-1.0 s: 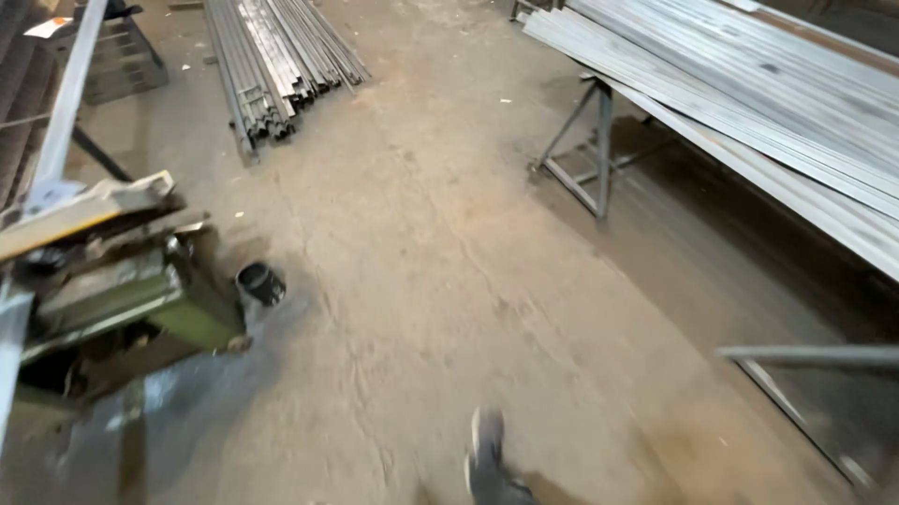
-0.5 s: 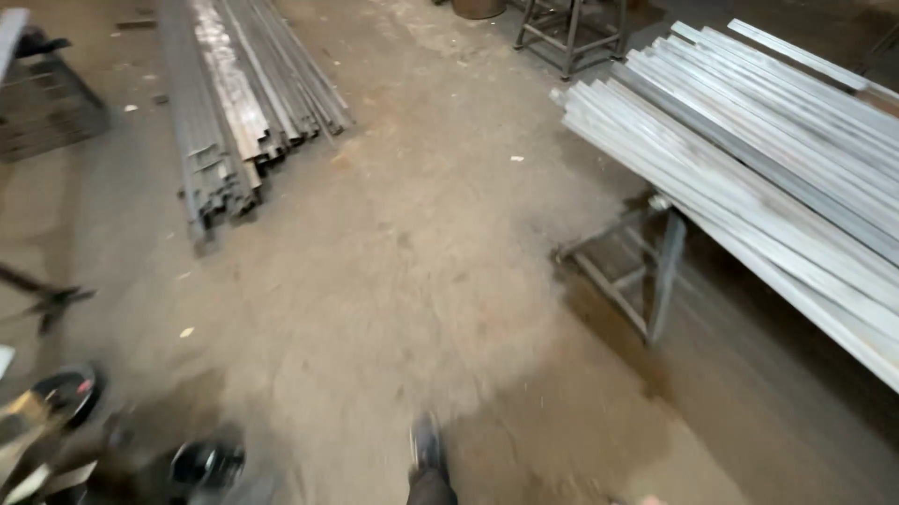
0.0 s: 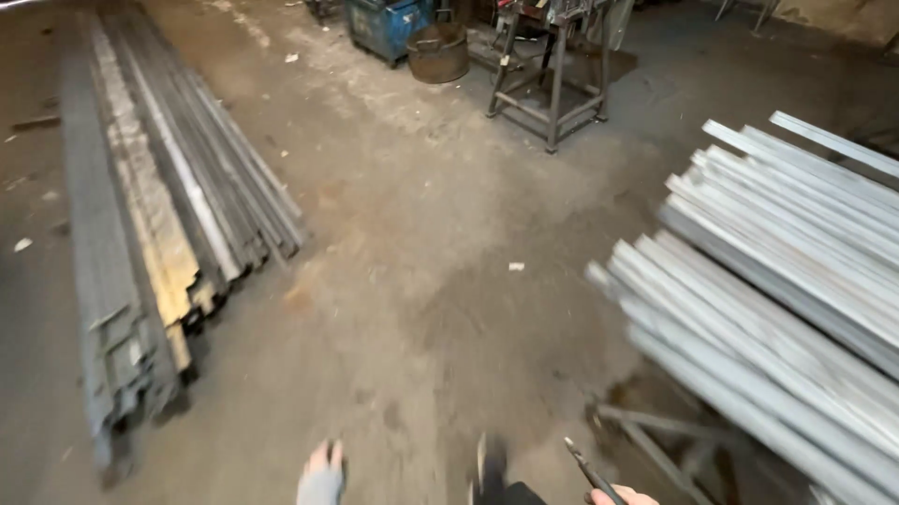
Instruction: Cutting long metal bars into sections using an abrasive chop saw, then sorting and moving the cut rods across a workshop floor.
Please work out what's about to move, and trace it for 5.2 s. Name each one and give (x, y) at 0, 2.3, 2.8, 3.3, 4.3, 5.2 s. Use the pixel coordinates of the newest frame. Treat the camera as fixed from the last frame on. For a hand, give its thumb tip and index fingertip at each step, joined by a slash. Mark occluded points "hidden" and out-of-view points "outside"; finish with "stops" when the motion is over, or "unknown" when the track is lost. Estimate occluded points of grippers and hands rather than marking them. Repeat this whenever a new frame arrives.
black-handled pliers: (593, 474) hidden hidden (589, 80) (537, 16) (533, 6)

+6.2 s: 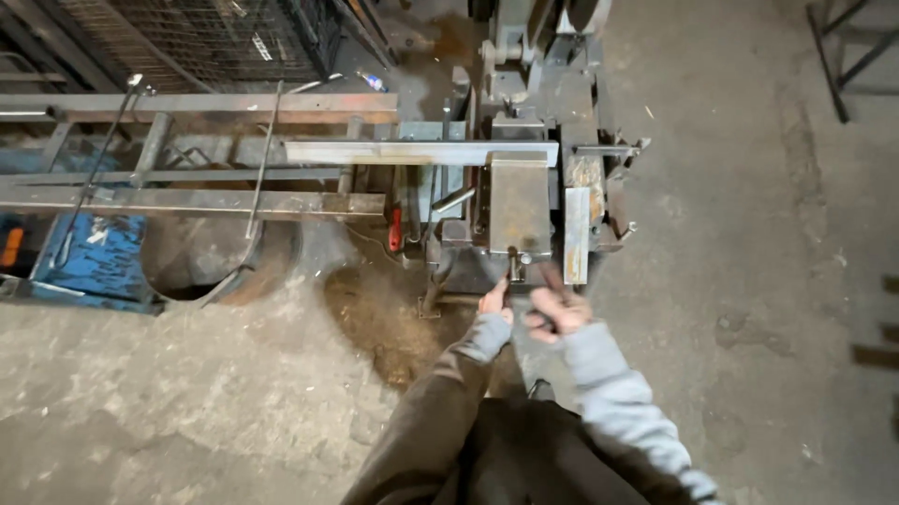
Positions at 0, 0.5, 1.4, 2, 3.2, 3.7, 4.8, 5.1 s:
black-handled pliers: (552, 292) (639, 297) (646, 393) (666, 380) (632, 441) (647, 424) (656, 406) (657, 405)
long silver metal bar: (421, 153) (421, 153) (421, 153) (421, 153) (413, 165) (422, 165) (416, 167) (414, 170)
steel vise screw handle: (515, 267) (512, 284) (510, 288) (505, 282) stops
left hand: (499, 307)/(500, 276) (513, 302)/(514, 288) (483, 277)/(519, 281) (515, 280)/(505, 284) (421, 180)/(427, 149) (434, 180)/(443, 148) (426, 186)/(435, 151) (425, 188)/(435, 155)
right hand: (553, 292)/(551, 297) (607, 288)/(600, 295) (631, 393)/(634, 410) (649, 387)/(659, 398) (609, 432)/(616, 451) (625, 422)/(629, 441) (635, 406)/(640, 424) (636, 407)/(640, 425)

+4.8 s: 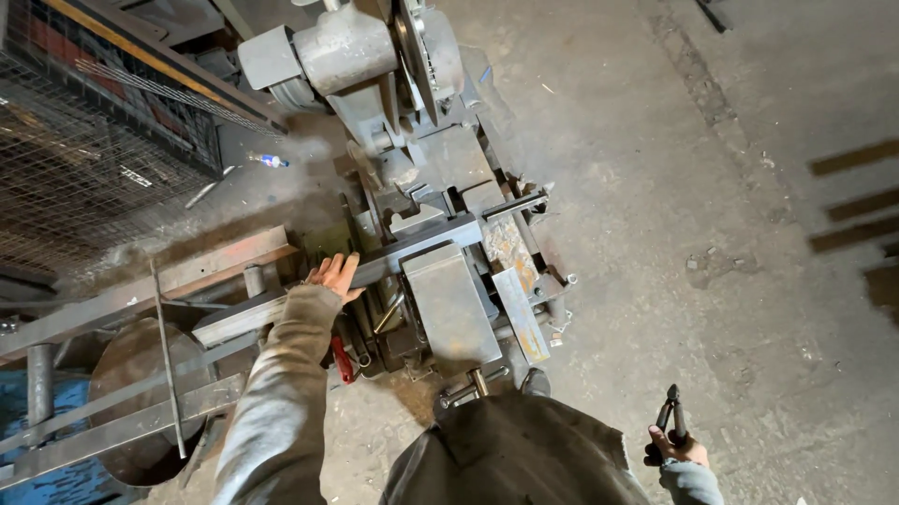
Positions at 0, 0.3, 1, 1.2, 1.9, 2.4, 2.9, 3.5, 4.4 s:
black-handled pliers: (670, 418) (670, 416) (667, 413) (665, 413) (572, 365) (449, 328) stops
right hand: (651, 426)/(661, 440) (652, 427)/(662, 440) (650, 422)/(662, 432) (648, 423)/(661, 432) (563, 379)/(582, 366) (459, 351)/(468, 319) (465, 404)/(492, 373) (450, 412)/(492, 383) (461, 381)/(497, 358)

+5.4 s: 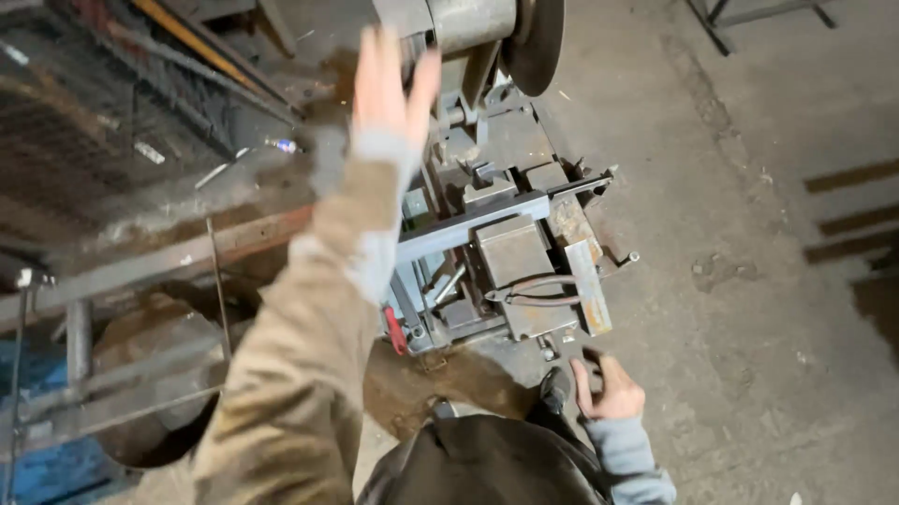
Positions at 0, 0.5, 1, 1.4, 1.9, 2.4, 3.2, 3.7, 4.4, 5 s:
black-handled pliers: (534, 292) (537, 298) (721, 361) (767, 394) (805, 322) (771, 325) (732, 308) (678, 276) (678, 245) (637, 251)
gray chop saw head with lever: (475, 25) (524, 34) (613, 146) (606, 186) (592, 166) (556, 153) (554, 158) (558, 150) stops
left hand: (429, 103)/(430, 65) outside (633, 357)/(642, 344) (618, 413)/(634, 396) (615, 345)/(577, 317) (568, 333)/(531, 362) (565, 326)/(530, 366) (585, 323)/(539, 367) (586, 326)/(543, 360) (573, 330)/(532, 360)
right hand: (571, 363)/(584, 345) (549, 324)/(558, 287) (736, 367)/(726, 382) (781, 406)/(768, 417) (811, 339)/(800, 335) (782, 329)/(762, 329) (746, 317)/(731, 320) (686, 287)/(682, 287) (685, 249)/(678, 254) (651, 265)/(647, 252)

